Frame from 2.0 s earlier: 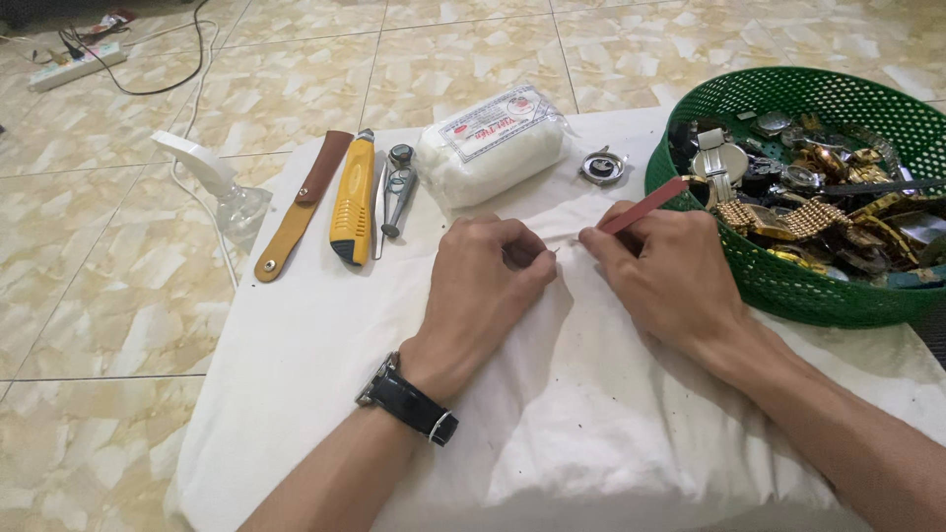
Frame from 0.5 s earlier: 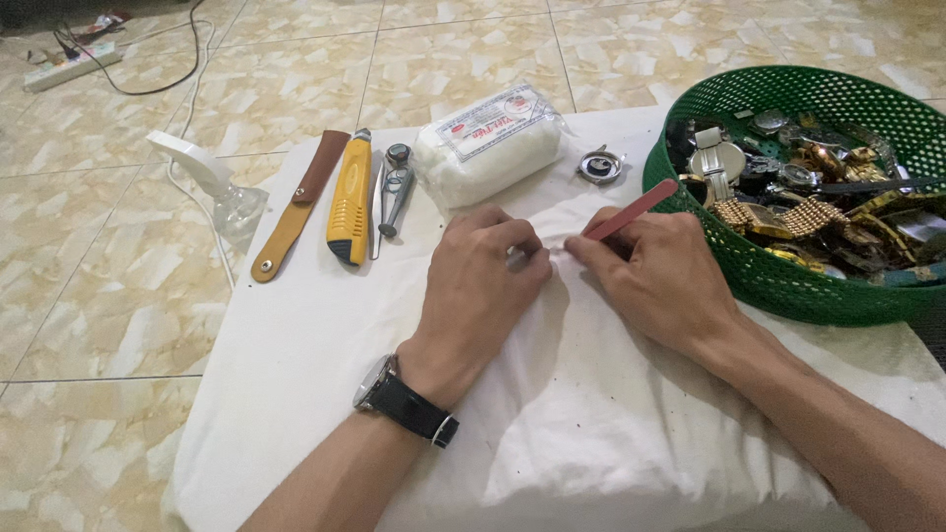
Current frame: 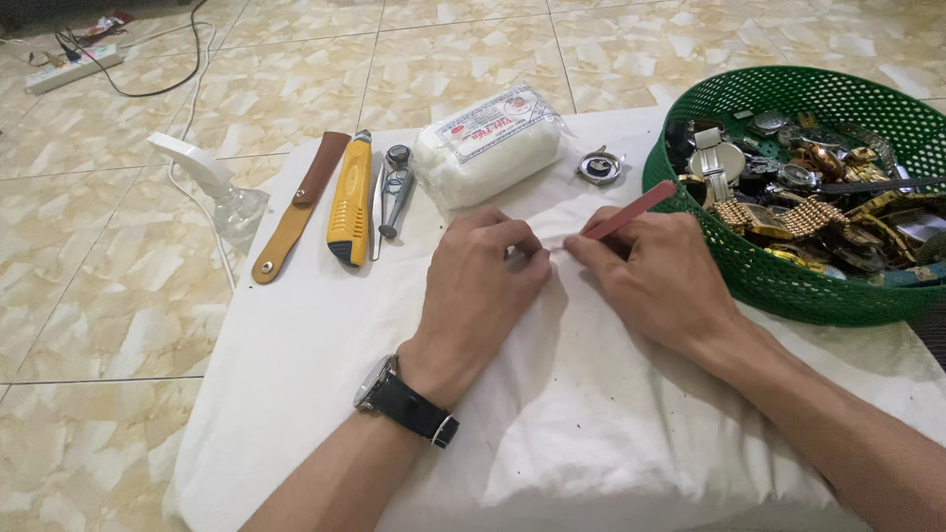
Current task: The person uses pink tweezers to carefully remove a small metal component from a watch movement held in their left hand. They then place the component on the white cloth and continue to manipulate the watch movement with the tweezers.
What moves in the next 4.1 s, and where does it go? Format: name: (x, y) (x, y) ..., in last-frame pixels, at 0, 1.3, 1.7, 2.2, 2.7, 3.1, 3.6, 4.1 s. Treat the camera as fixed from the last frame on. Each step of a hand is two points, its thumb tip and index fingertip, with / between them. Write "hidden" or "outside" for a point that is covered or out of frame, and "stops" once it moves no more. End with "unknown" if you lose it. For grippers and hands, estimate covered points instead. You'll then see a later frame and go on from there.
pink tweezers: (621, 219) (650, 205) (651, 207) (655, 207) (656, 205) (670, 204) (659, 179) (625, 196)
thin metal watch stem: hidden (542, 209) (552, 217) (550, 218) (557, 216) (558, 209) (564, 215) (567, 229)
left hand: (535, 253)/(537, 259) (529, 211)/(540, 223) (539, 218)/(552, 232) (548, 226)/(552, 227) (548, 225)/(550, 222) (552, 222)/(553, 224) (555, 226)/(561, 232) (558, 237)/(561, 230)
right hand: (575, 239)/(584, 259) (579, 217)/(585, 237) (577, 221)/(580, 238) (584, 217)/(584, 234) (583, 218)/(589, 241) (606, 238)/(593, 238) (627, 242)/(607, 247) (581, 219)/(579, 232)

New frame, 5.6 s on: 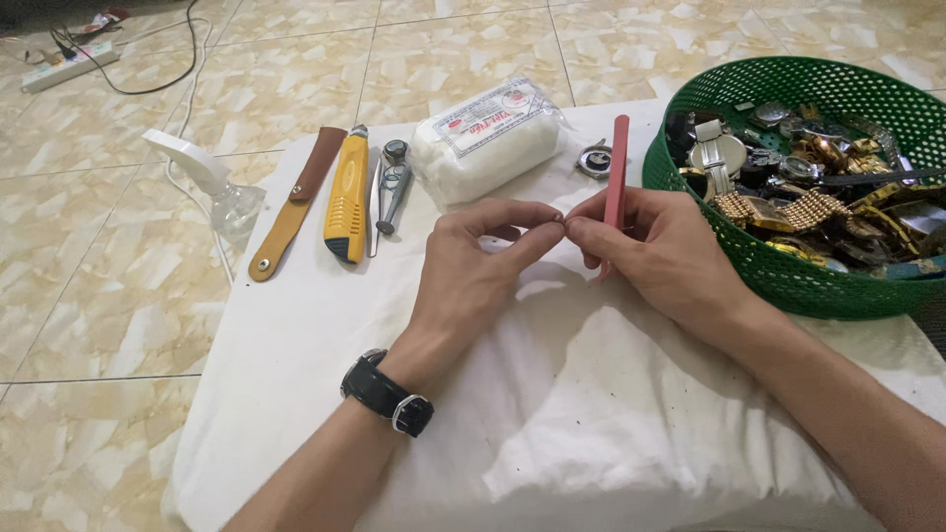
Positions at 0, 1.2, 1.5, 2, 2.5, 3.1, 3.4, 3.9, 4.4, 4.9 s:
pink tweezers: (615, 192) (621, 194) (627, 192) (627, 193) (625, 185) (595, 198) stops
thin metal watch stem: (562, 220) (562, 227) (562, 221) (562, 222) (568, 223) (562, 241) (556, 240) (556, 241) hidden hidden
left hand: (561, 225)/(562, 223) (559, 230)/(536, 216) (555, 231)/(535, 216) (547, 233)/(541, 217) (492, 256)/(476, 207) (433, 243)/(430, 198) (439, 236)/(429, 194) (428, 229)/(417, 192) (523, 207)/(521, 199) (536, 206)/(539, 209)
right hand: (569, 222)/(565, 231) (572, 223)/(570, 233) (581, 212)/(576, 222) (579, 220)/(576, 224) (582, 225)/(582, 233) (580, 225)/(592, 247) (578, 234)/(580, 240) stops

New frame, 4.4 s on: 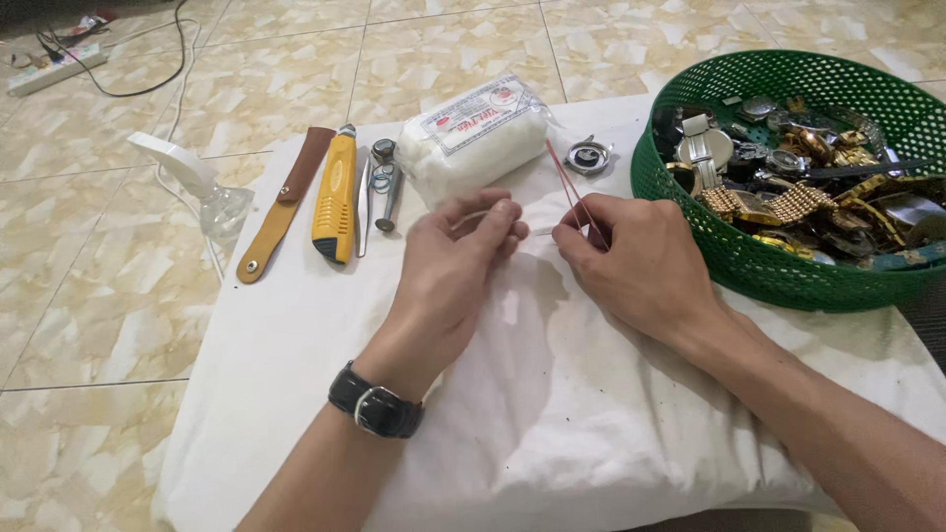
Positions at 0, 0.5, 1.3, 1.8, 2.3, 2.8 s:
pink tweezers: (575, 198) (578, 195) (545, 183) (586, 177) (635, 170) (663, 158)
round silver watch case: (588, 155) (588, 155) (588, 155) (588, 155) (587, 153) (561, 194)
left hand: (509, 204)/(508, 196) (522, 204)/(526, 206) (718, 183)/(684, 181) (583, 142)/(594, 142) (590, 178)/(578, 131) (573, 208)/(552, 154)
right hand: (561, 230)/(566, 236) (562, 226)/(564, 235) (581, 225)/(587, 234) (576, 227)/(584, 247) (610, 197)/(611, 204) (613, 195)/(617, 197)

